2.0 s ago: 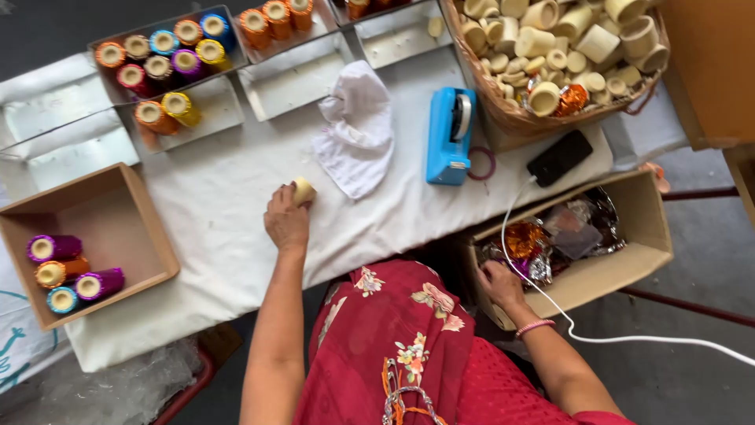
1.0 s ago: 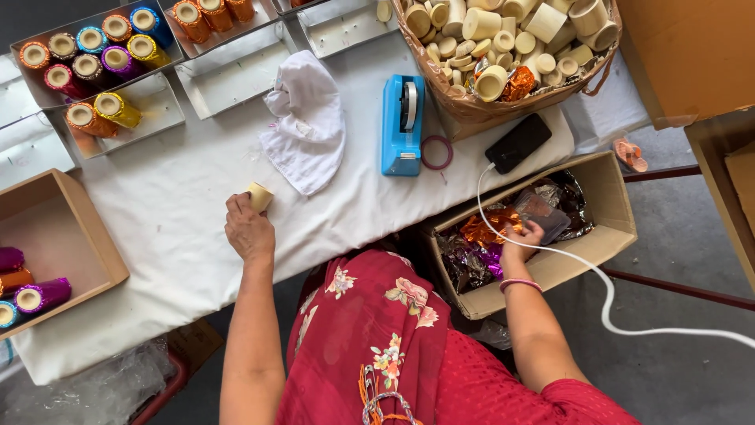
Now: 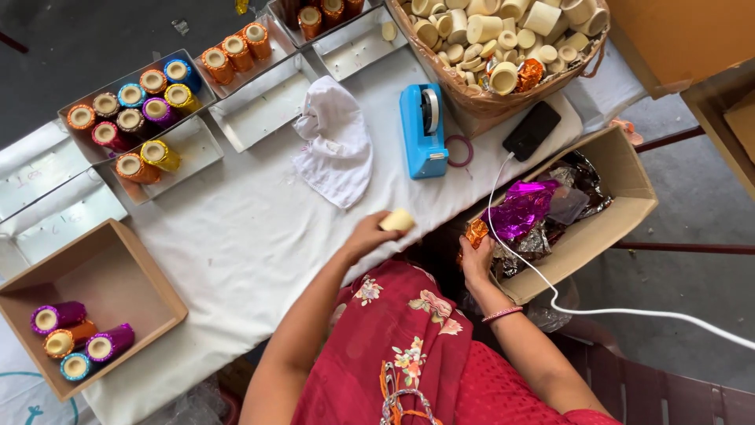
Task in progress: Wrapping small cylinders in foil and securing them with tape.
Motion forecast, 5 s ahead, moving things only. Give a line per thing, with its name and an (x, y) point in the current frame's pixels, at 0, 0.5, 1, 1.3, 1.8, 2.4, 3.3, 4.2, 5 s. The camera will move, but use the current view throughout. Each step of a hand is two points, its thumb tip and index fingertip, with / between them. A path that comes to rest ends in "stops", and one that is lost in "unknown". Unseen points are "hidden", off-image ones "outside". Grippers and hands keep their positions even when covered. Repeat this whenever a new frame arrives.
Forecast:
cream wooden cylinder: (398, 222) (458, 245) (437, 239) (405, 234) (283, 229) (252, 235) (249, 223) (246, 212) (276, 233)
orange and silver foil sheet: (477, 234) (466, 246) (453, 240) (432, 239) (315, 218) (274, 218) (269, 205) (261, 214) (270, 212)
purple foil sheet: (521, 209) (526, 239) (500, 232) (492, 231) (498, 239) (505, 235) (520, 227) stops
small orange foil piece: hidden hidden hidden hidden hidden (503, 241) (486, 241) hidden hidden
left hand: (401, 233)/(400, 222) (461, 256)/(464, 248) (441, 248)/(441, 242) (410, 246)/(411, 240) (284, 232)/(288, 226) (251, 238)/(256, 237) (253, 223)/(254, 221) (254, 219)/(242, 217) (290, 242)/(268, 223)
right hand: (462, 236)/(474, 233) (486, 244)/(472, 243) (471, 246)/(466, 239) (479, 230)/(477, 227) (511, 243)/(517, 239) (459, 205)/(470, 202) (489, 224)/(490, 221) (289, 229)/(270, 219) (291, 231)/(259, 221)

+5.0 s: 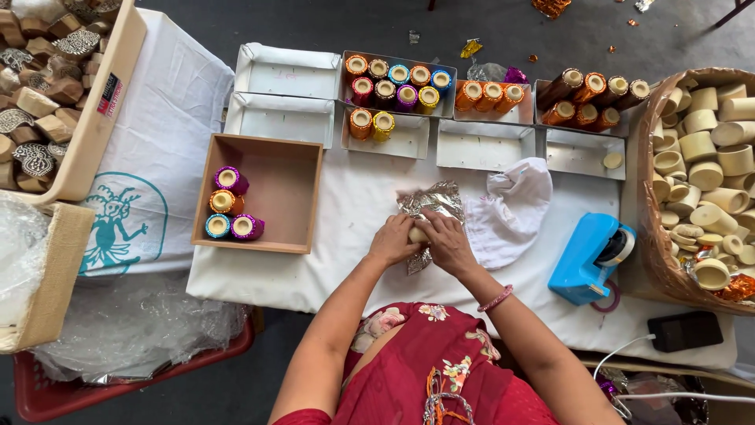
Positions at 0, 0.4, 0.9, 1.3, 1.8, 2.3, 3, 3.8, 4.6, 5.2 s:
cream wooden cylinder: (418, 234) (430, 223) (427, 228) (421, 226) (423, 223) (426, 220) hidden hidden hidden hidden
orange and silver foil sheet: (431, 216) (429, 213) (429, 209) (428, 203) (424, 206) (428, 206) (423, 205) (416, 209) (421, 216) (421, 222)
left hand: (419, 247)/(413, 221) (412, 253)/(408, 214) (411, 240)/(421, 214) (418, 231)/(420, 217) (415, 231)/(416, 218) (419, 217)/(418, 214) (415, 216)/(403, 197) (411, 225)/(415, 221) (415, 237)/(414, 221) (410, 238)/(420, 215)
right hand: (431, 241)/(420, 217) (434, 239)/(432, 211) (427, 244)/(430, 212) (425, 246)/(426, 235) (425, 230)/(430, 215) (434, 235)/(436, 217) (429, 229)/(424, 212) (421, 236)/(428, 211) (424, 242)/(425, 221) (425, 237)/(424, 217)

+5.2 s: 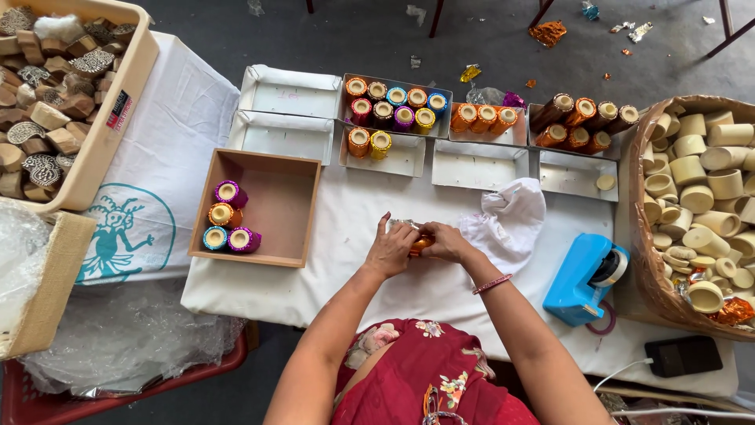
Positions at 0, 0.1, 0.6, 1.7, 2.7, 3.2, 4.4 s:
orange and silver foil sheet: (418, 238) (421, 246) (426, 236) (430, 222) (428, 232) stops
left hand: (406, 255)/(417, 232) (406, 256)/(416, 232) (417, 252)/(415, 226) (412, 232)/(419, 214) (411, 234)/(412, 227) (409, 232)/(411, 225) (414, 243)/(414, 237)
right hand: (421, 254)/(421, 234) (422, 255)/(419, 232) (422, 251)/(422, 236) (425, 240)/(427, 223) (501, 266)/(509, 257) (591, 293)/(587, 294) (484, 286)/(485, 291)

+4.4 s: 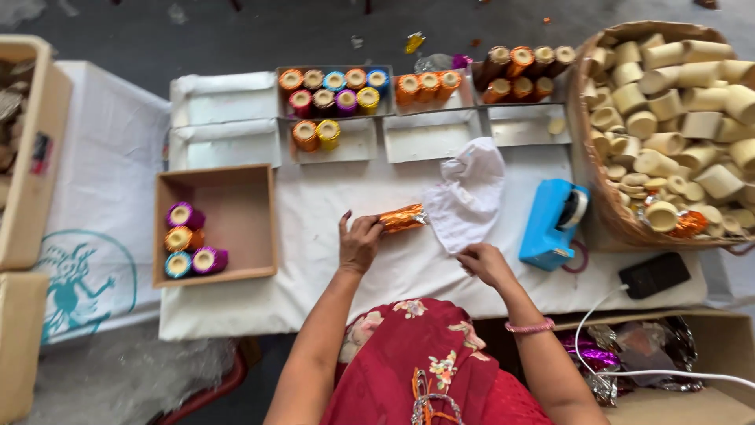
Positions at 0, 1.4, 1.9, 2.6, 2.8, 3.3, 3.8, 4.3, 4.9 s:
orange and silver foil sheet: (398, 220) (391, 222) (374, 213) (378, 226) (378, 225) (379, 222) (379, 223) (381, 226) (386, 230)
left hand: (382, 231)/(381, 225) (377, 232)/(380, 230) (381, 221)/(336, 208) (382, 238)/(373, 213) (384, 238)/(370, 211) (379, 236)/(368, 212) (374, 229)/(370, 212) (377, 225)/(372, 213) (389, 235)/(382, 215)
right hand: (458, 257)/(461, 262) (394, 245)/(395, 206) (378, 233)/(390, 190) (387, 231)/(385, 225) (383, 237)/(388, 201) (381, 230)/(392, 194) (381, 214)/(385, 202) (392, 224)/(393, 209) (389, 229)/(392, 218)

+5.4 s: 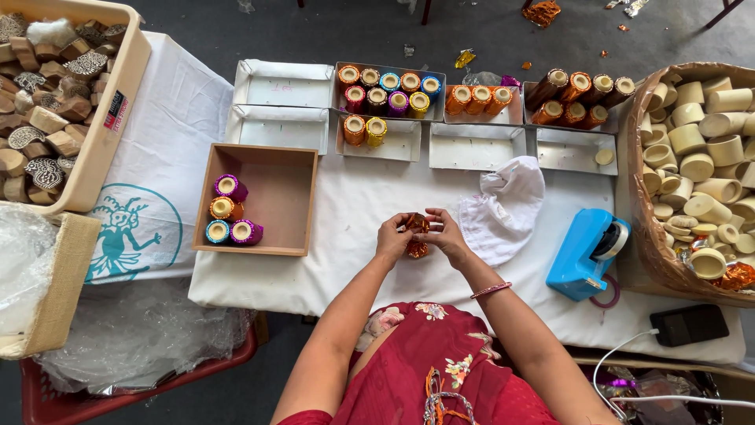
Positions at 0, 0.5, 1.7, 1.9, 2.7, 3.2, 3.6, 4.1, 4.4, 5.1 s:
right hand: (417, 236)/(426, 211) (421, 228)/(422, 217) (421, 220)/(423, 210) (420, 220)/(422, 207) (421, 222)/(419, 217) (424, 239)/(421, 227) (447, 255)/(443, 247) (597, 278)/(598, 278) (598, 276)/(595, 274) (554, 301)/(558, 303)

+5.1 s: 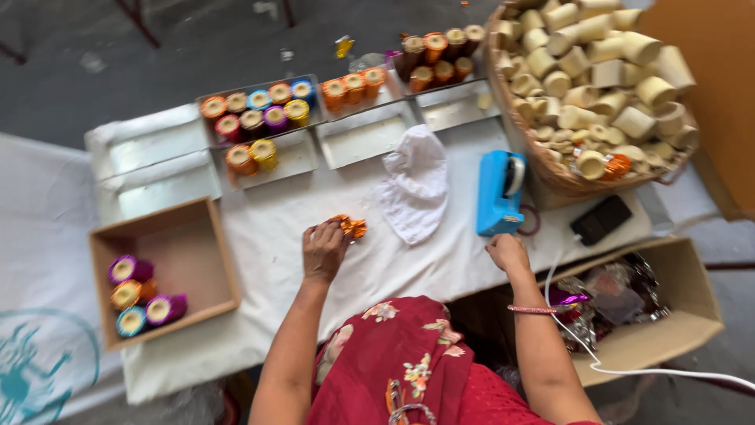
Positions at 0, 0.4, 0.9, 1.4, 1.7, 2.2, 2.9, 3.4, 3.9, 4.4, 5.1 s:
orange and silver foil sheet: (350, 228) (351, 226) (348, 222) (351, 223) (355, 223) (353, 224) (350, 222) (349, 220) (353, 228) (341, 208) (353, 209)
left hand: (347, 235)/(339, 231) (350, 236)/(345, 228) (348, 233)/(344, 232) (351, 233)/(344, 233) (353, 237)/(348, 223) (355, 251)/(355, 230) (365, 237)/(350, 212) (362, 231)/(343, 212) (363, 240)/(346, 216) (361, 229)/(337, 213) (368, 232)/(342, 213)
right hand: (490, 243)/(495, 243) (373, 230)/(367, 214) (350, 219)/(359, 197) (350, 224)/(365, 200) (365, 242)/(372, 214) (373, 240)/(377, 217) (361, 230)/(374, 183) (350, 233)/(349, 221) (362, 217)/(358, 193) (360, 232)/(363, 224) (359, 228)/(357, 215)

